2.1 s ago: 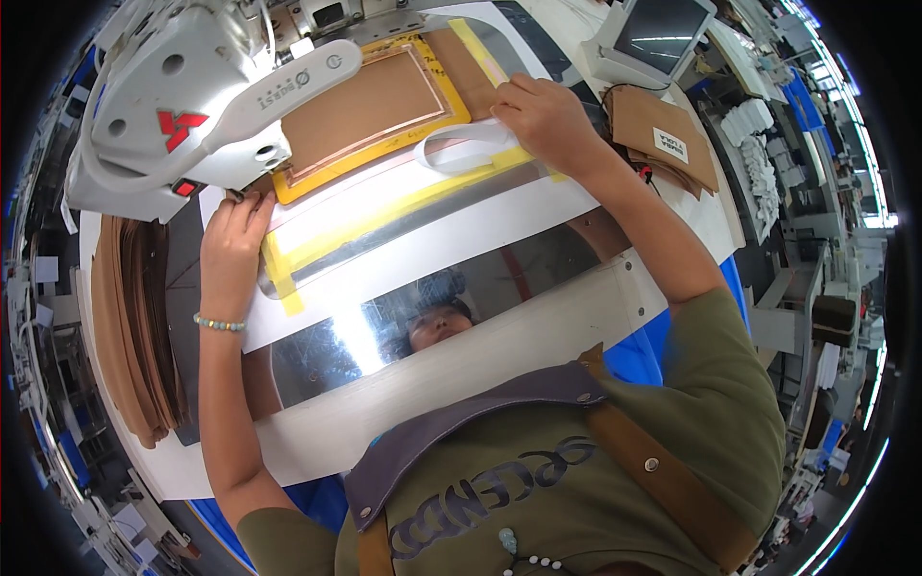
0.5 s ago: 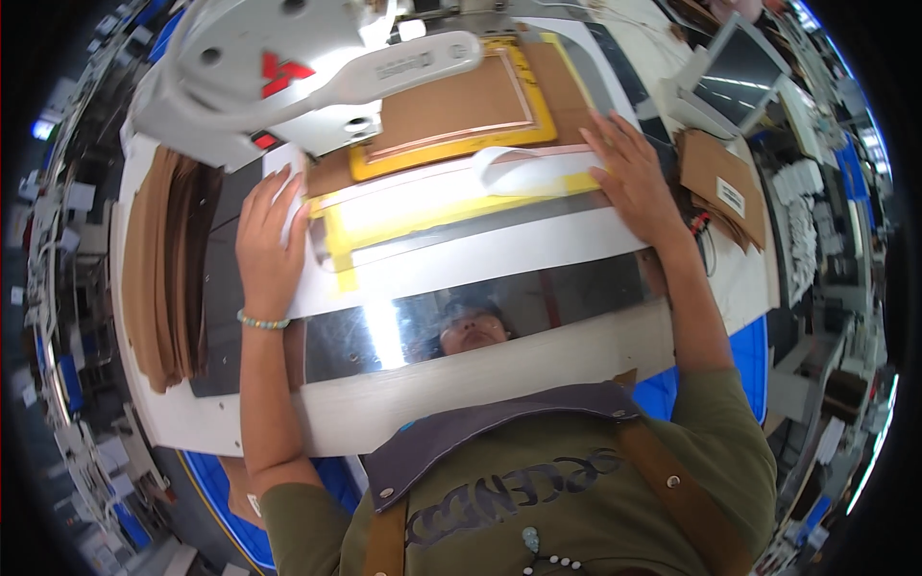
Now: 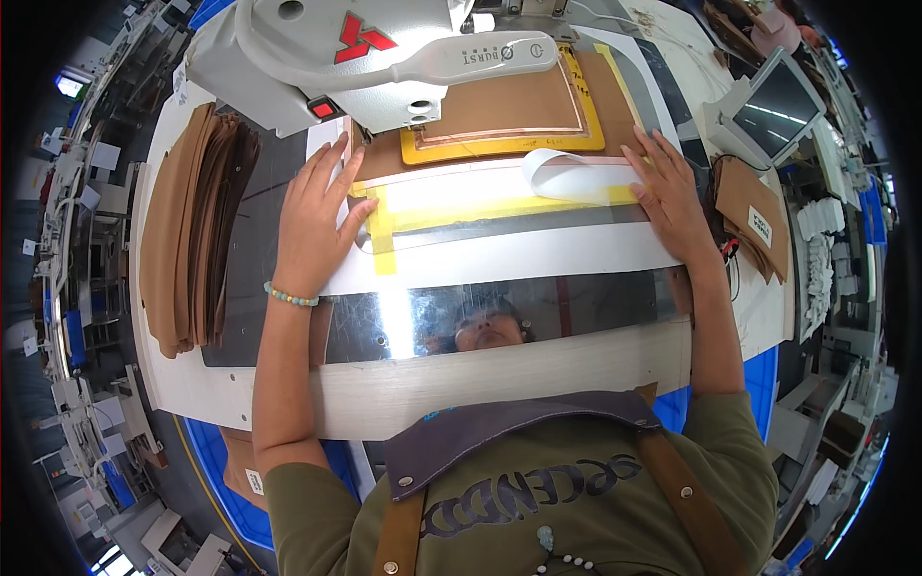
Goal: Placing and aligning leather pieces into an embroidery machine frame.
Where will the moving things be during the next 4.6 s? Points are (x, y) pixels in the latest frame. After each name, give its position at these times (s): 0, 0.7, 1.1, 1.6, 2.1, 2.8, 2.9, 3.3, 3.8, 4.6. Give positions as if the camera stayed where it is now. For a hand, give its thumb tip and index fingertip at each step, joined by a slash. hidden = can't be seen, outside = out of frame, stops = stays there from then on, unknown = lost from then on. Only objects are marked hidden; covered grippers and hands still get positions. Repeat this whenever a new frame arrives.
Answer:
small brown leather piece with label: (752, 213) (752, 213) (752, 213) (752, 213) (752, 213) (752, 215) (761, 201) (525, 92) (460, 105) (452, 109)
white backing strip: (565, 173) (565, 173) (565, 173) (565, 173) (566, 149) (552, 219) (542, 210) (505, 219) stops
left hand: (369, 202)/(368, 158) (366, 212)/(366, 172) (356, 206)/(364, 171) (350, 198)/(362, 172) (485, 179)/(530, 160) (475, 240)/(484, 194) (458, 248)/(472, 197) (386, 204)/(391, 175) (378, 149)/(393, 121) (341, 132)/(348, 108)
right hand: (633, 184)/(627, 149) (629, 185)/(621, 151) (623, 191)/(620, 156) (764, 218)/(768, 217) (761, 139)/(763, 135) (756, 229)/(763, 226) (763, 207)/(768, 208) (549, 83)/(538, 78) (478, 94)/(477, 91) (476, 94)/(470, 99)

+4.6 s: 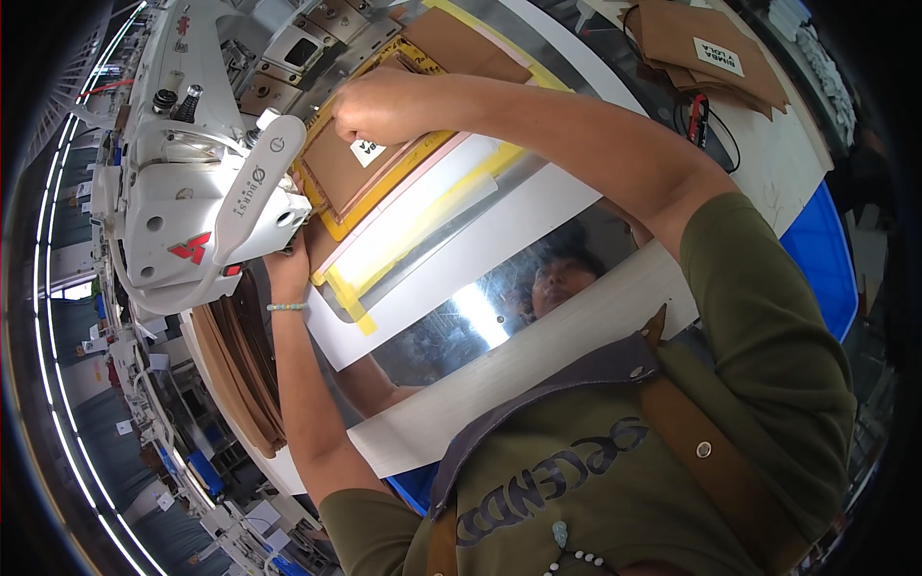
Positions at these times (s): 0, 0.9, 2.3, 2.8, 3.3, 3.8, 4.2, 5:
large brown leather panel: (396, 137) (396, 137) (396, 137) (396, 137) (396, 137) (433, 182) (435, 184) (424, 187)
small brown leather piece with label: (367, 144) (379, 138) (394, 115) (402, 135) (418, 169) (431, 181) stops
left hand: (300, 219)/(292, 199) (324, 185)/(324, 164) (319, 175)/(311, 156) (322, 194)/(322, 175) (309, 237)/(306, 220) (361, 254)/(363, 233) (398, 235)/(390, 197) (403, 233)/(380, 195)
right hand: (368, 126)/(366, 133) (374, 154)/(362, 168) (371, 179)/(355, 196) (374, 173)/(360, 185) (384, 179)/(366, 189) (428, 152)/(403, 154) (496, 125)/(456, 114) (494, 120)/(459, 112)

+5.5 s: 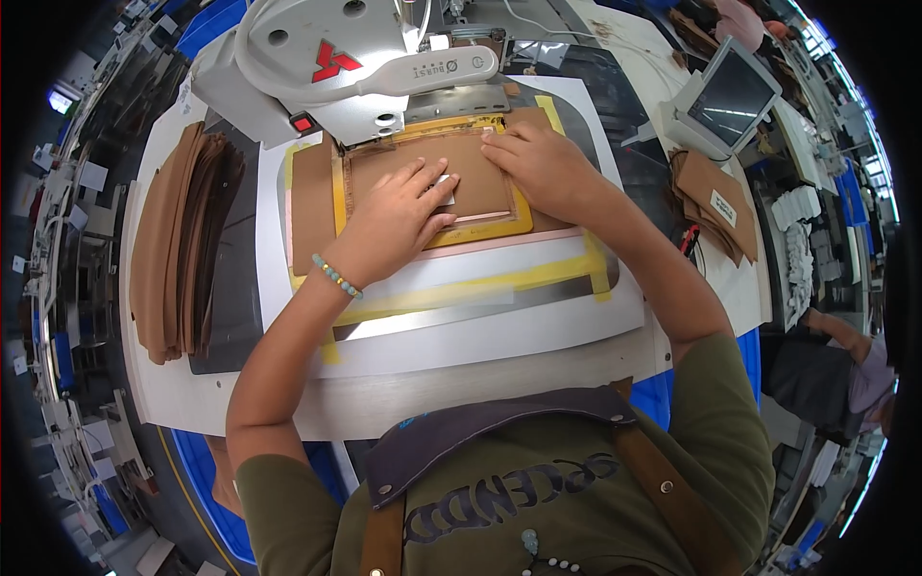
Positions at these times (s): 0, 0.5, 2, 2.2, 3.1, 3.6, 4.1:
large brown leather panel: (425, 184) (432, 185) (426, 190) (423, 188) (406, 164) (398, 142) (404, 142)
small brown leather piece with label: (429, 180) (419, 183) (397, 188) (393, 188) (383, 162) (379, 143) (371, 144)
left hand: (447, 217)/(449, 181) (464, 206)/(463, 168) (439, 243)/(453, 207) (435, 242)/(453, 208) (428, 207)/(435, 176) (407, 168)/(408, 154) (285, 173)/(276, 152)
right hand: (509, 166)/(489, 149) (507, 168)/(485, 151) (488, 223)/(460, 203) (486, 231)/(457, 214) (527, 178)/(503, 143) (522, 183)/(501, 160) (526, 168)/(515, 158)

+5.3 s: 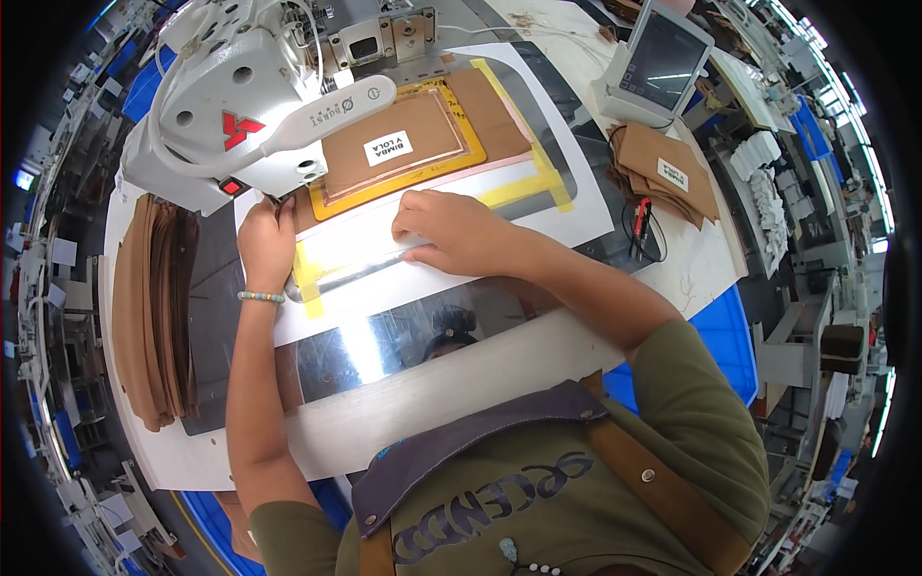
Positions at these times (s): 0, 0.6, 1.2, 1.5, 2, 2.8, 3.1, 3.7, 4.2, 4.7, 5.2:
large brown leather panel: (396, 148) (269, 227) (235, 509) (265, 527) (263, 540) (238, 531) stops
small brown leather piece with label: (389, 144) (258, 229) (242, 528) (264, 543) (259, 560) hidden hidden hidden hidden hidden hidden
white backing strip: (377, 255) (362, 270) (368, 247) (357, 251) (366, 291) (379, 252) (381, 252) (344, 172) (386, 147) (398, 150) (399, 151)
left hand: (284, 202)/(278, 203) (197, 249)/(189, 219) outside/(221, 570) outside (246, 516)/(234, 523) (390, 245)/(390, 248) (372, 256)/(371, 257) (333, 249)/(317, 213) (324, 242)/(316, 205) stops
right hand: (410, 260)/(403, 239) (404, 238)/(406, 232) (414, 211)/(412, 216) (404, 218)/(404, 221) (418, 261)/(410, 254) (439, 216)/(424, 195) (402, 237)/(400, 230) (362, 174)/(358, 174) (402, 133)/(400, 132) (454, 146)/(453, 145) (463, 121)/(455, 130)

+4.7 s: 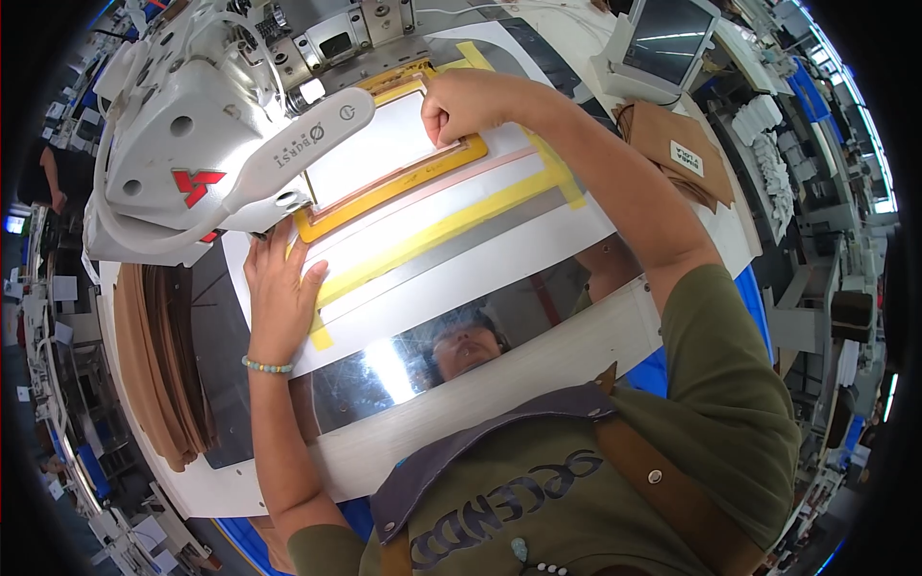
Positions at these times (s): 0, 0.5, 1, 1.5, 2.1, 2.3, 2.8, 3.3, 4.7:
white backing strip: (386, 158) (388, 159) (364, 167) (353, 180) (352, 181) (352, 177) (361, 180) (362, 177) hidden
large brown leather panel: (141, 367) (141, 367) (141, 367) (141, 367) (145, 358) (141, 353) (129, 346) (231, 313) (392, 146)
left hand: (320, 263)/(306, 231) (321, 263)/(304, 227) (329, 261)/(311, 229) (313, 256)/(295, 227) (153, 323)/(140, 300) (140, 307)/(133, 294) (122, 295)/(116, 298) (283, 332)/(278, 330) (284, 282)/(285, 249)
right hand: (447, 145)/(445, 144) (454, 117)/(446, 127) (390, 131)/(394, 144) (368, 158)/(356, 164) (406, 163)/(391, 166) (402, 163)/(389, 166) (407, 169)/(395, 171) (348, 276)/(326, 272) (527, 169)/(521, 151)

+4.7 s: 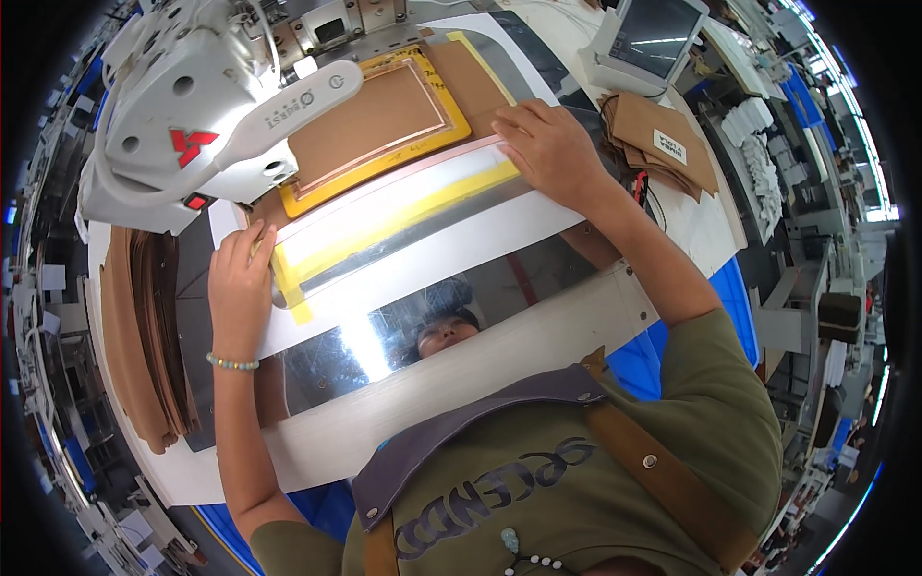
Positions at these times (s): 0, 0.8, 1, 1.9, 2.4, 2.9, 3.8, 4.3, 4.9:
small brown leather piece with label: (663, 138) (663, 138) (663, 138) (663, 138) (664, 134) (585, 53) (351, 133) (348, 134) (359, 136)
left hand: (265, 259)/(268, 226) (268, 262)/(249, 232) (279, 269)/(258, 239) (282, 272)/(270, 234) (268, 268)/(260, 228) (267, 277)/(254, 239) (282, 182)/(288, 154) (278, 173)/(288, 151) (275, 169)/(282, 149)
right hand: (510, 151)/(504, 133) (513, 161)/(501, 125) (510, 162)/(497, 126) (508, 166)/(498, 129) (665, 118)/(671, 110) (571, 57)/(577, 54) (357, 130)/(344, 132) (352, 132)/(340, 135) (336, 176)/(307, 191)

